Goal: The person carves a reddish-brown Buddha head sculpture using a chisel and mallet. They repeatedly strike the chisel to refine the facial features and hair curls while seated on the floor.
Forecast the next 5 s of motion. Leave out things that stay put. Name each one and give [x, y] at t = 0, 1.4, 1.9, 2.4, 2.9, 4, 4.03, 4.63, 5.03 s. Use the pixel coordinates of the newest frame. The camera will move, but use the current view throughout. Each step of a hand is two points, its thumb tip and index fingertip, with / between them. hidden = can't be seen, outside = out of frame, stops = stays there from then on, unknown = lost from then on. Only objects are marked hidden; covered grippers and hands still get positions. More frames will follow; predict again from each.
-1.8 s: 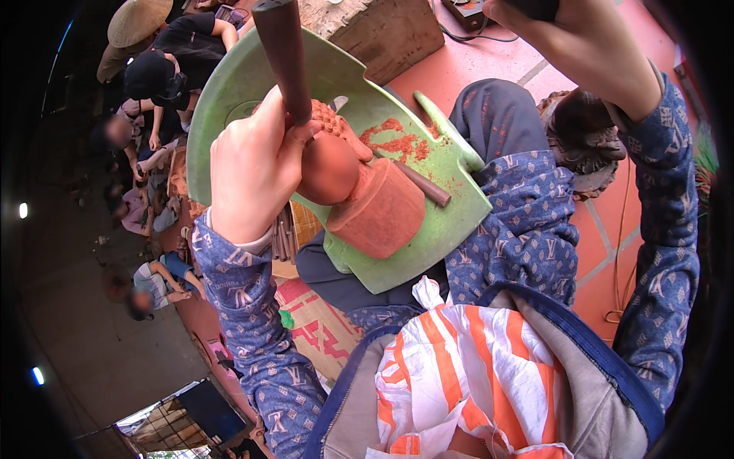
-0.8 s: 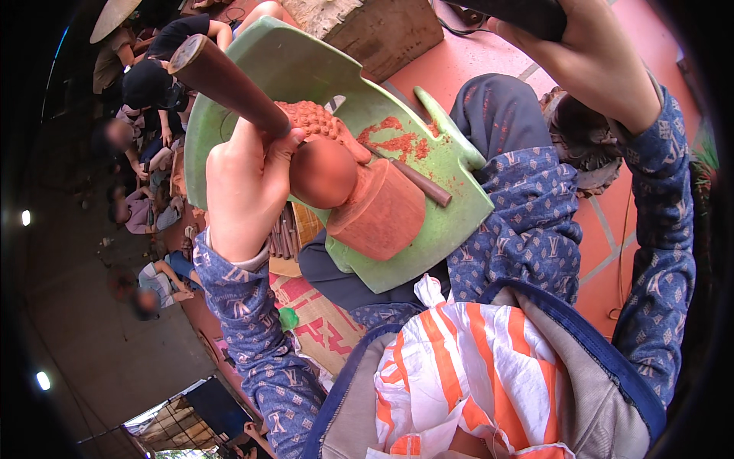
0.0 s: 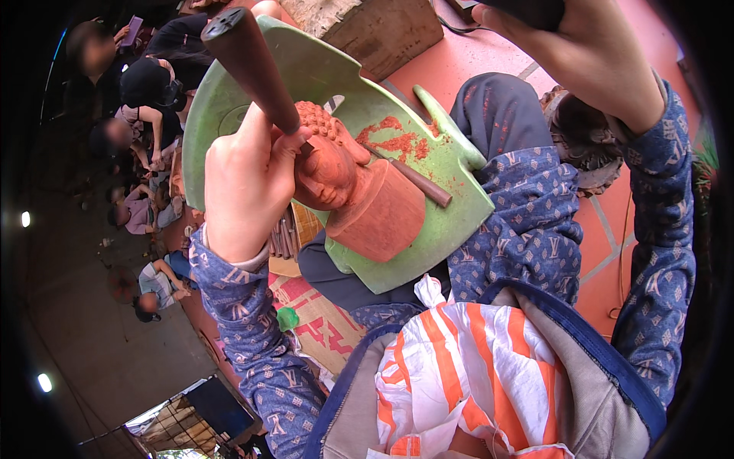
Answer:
wood-handled carving chisel: [266, 86] [288, 70] [289, 68] [299, 66] [308, 62] [319, 62] [322, 62] [183, 124] [264, 93]
dark curved wooden mallet: [522, 10] [509, 10] [523, 12] [537, 12] [502, 13] [500, 9] [501, 9] [512, 12] [517, 10]
left hand: [295, 132]/[289, 113] [306, 127]/[300, 98] [303, 125]/[298, 102] [309, 125]/[302, 102] [313, 118]/[308, 96] [322, 120]/[318, 103] [326, 126]/[322, 109] [249, 139]/[239, 130] [294, 136]/[288, 114]
right hand: [487, 8]/outside outside [497, 20]/outside [498, 17]/outside [493, 22]/outside [491, 24]/outside [495, 27]/outside [502, 34]/outside [507, 33]/outside

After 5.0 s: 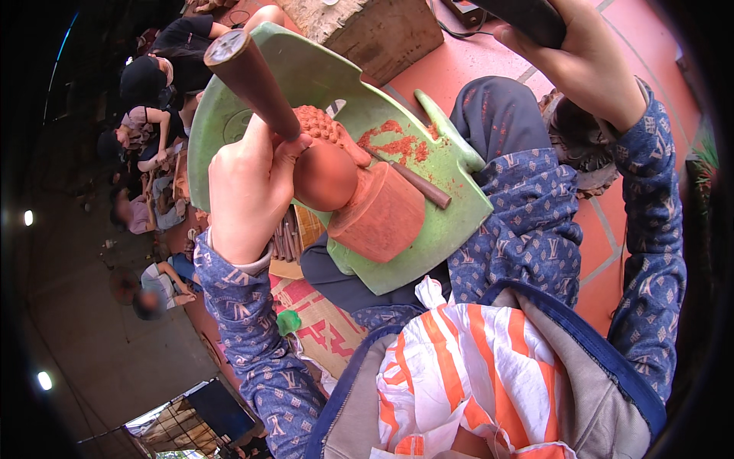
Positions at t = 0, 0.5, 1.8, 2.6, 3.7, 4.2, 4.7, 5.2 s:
wood-handled carving chisel: [266, 98] [290, 82] [182, 268] [234, 264] hidden hidden hidden hidden
dark curved wooden mallet: [516, 14] [444, 6] [534, 61] [491, 102] hidden hidden hidden hidden
left hand: [296, 140]/[290, 118] [307, 134]/[300, 100] [223, 287]/[220, 270] [231, 274]/[249, 237] [242, 170]/[301, 131] [264, 161]/[312, 131] [267, 194]/[314, 152] [216, 179]/[276, 139]
right hand: [506, 37]/outside [495, 20]/outside [541, 121]/[544, 104] [511, 143]/[514, 130] [532, 131]/[531, 114] [534, 130]/[530, 110] [536, 97]/[529, 38] [565, 8]/outside

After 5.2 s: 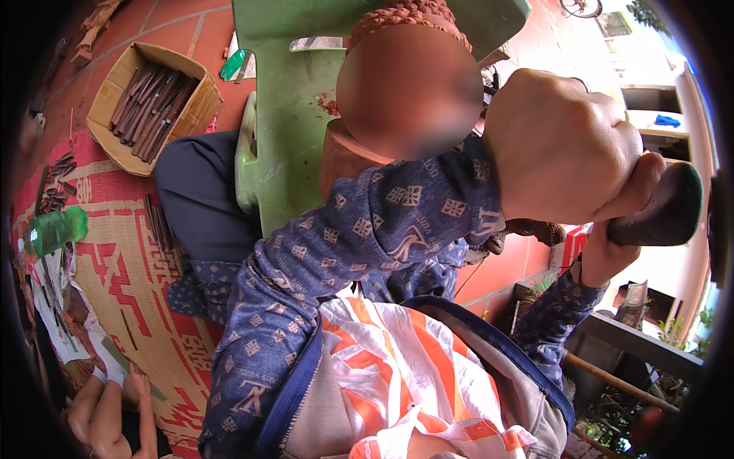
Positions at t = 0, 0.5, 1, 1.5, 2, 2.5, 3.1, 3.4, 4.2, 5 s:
wood-handled carving chisel: hidden hidden [464, 79] [462, 76] [681, 127] [505, 53] outside [570, 172] [336, 105] [289, 90]
dark curved wooden mallet: [665, 209] [669, 205] [690, 220] [703, 200] hidden hidden hidden hidden [458, 187] [454, 183]
left hand: [642, 176]/[601, 148] [649, 160]/[606, 141] [653, 150]/[600, 136] [659, 122]/[601, 129] [656, 77]/[607, 100] outside/[594, 56] outside [707, 238]/[662, 211] [190, 202]/[287, 37] [336, 138]/[331, 106]
right hand: [603, 198]/[618, 192] [611, 196]/[622, 191] [630, 194]/[642, 192] [653, 194]/[665, 189] [673, 187]/[687, 183] [682, 181]/[703, 165] unknown

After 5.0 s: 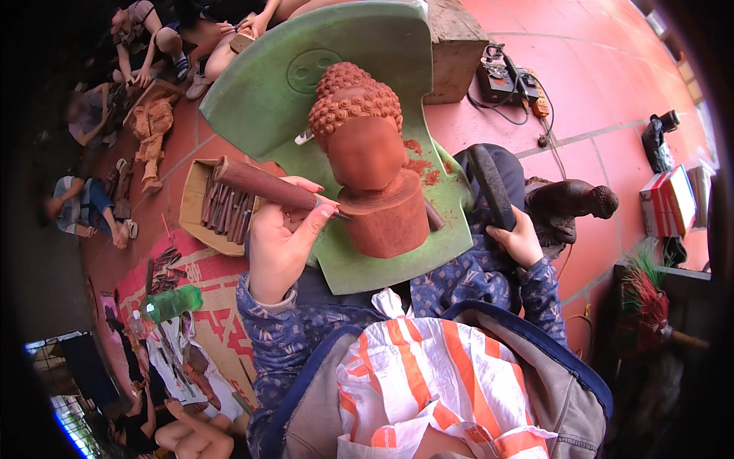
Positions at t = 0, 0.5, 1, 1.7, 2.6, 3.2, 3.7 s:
wood-handled carving chisel: [281, 192] [224, 140] [292, 109] hidden [177, 130] [284, 96] [328, 90]
dark curved wooden mallet: [492, 189] [495, 188] [555, 105] [356, 74] [518, 64] [513, 78] [547, 78]
left hand: [323, 208]/[313, 188] [299, 145]/[284, 131] [341, 132]/[327, 124] [332, 134]/[327, 129] [236, 124]/[232, 120] [324, 131]/[323, 113] [346, 128]/[342, 103]
right hand: [489, 229]/[491, 213] [491, 229]/[492, 212] [542, 183]/[550, 144] [573, 98]/[568, 31] [632, 138]/[638, 68] [622, 144]/[628, 78] [632, 139]/[646, 73]

